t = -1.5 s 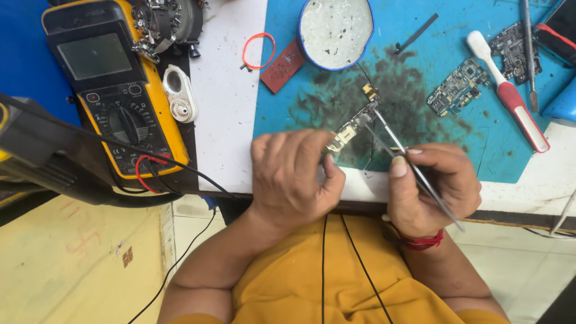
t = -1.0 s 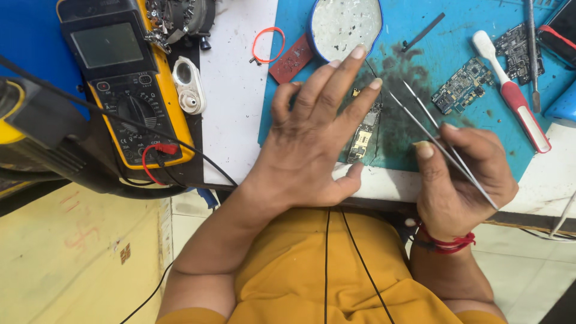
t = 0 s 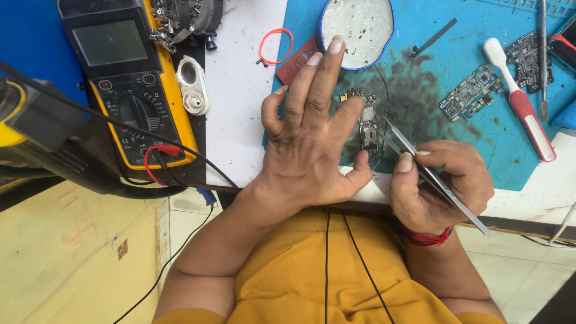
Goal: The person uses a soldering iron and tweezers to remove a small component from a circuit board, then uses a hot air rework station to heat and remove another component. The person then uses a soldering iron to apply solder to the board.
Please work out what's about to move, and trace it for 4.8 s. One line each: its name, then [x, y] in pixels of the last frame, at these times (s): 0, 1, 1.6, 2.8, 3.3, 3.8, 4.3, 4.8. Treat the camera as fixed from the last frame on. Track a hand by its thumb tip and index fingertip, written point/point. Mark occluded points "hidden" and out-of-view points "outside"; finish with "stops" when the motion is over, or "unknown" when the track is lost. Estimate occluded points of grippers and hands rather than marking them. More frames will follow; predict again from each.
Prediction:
narrow phone circuit board: [367, 123] [367, 123] [367, 124] [368, 122] [363, 118] [364, 124] [379, 123] [379, 123]
metal tweezers: [434, 178] [429, 175] [429, 175] [444, 174] [409, 142] [436, 169] [448, 237] [309, 235]
left hand: [364, 152]/[355, 108] [363, 151]/[356, 108] [364, 151]/[356, 108] [363, 152]/[357, 109] [331, 134]/[342, 112] [342, 157]/[340, 125] [388, 205]/[394, 179] [335, 225]/[336, 223]
right hand: [408, 154]/[427, 154] [404, 150]/[420, 156] [404, 152]/[421, 155] [423, 147]/[443, 149] [368, 159]/[385, 140] [407, 160]/[418, 151] [442, 224]/[442, 209] outside

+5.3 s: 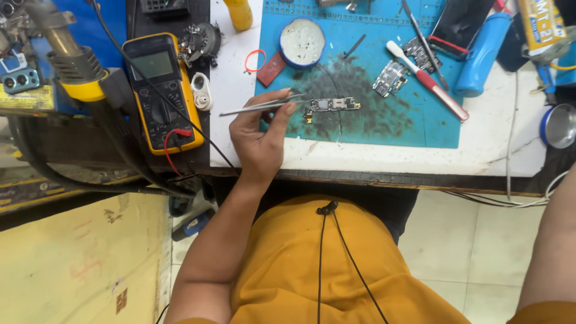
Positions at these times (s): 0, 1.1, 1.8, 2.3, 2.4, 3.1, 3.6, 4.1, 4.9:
metal tweezers: [263, 106] [288, 83] [292, 88] stops
left hand: [291, 108]/[285, 94] [313, 81]/[308, 78] [316, 84]/[310, 80] stops
right hand: [556, 120]/[551, 126] [383, 101]/[392, 100] [375, 102]/[386, 101] stops

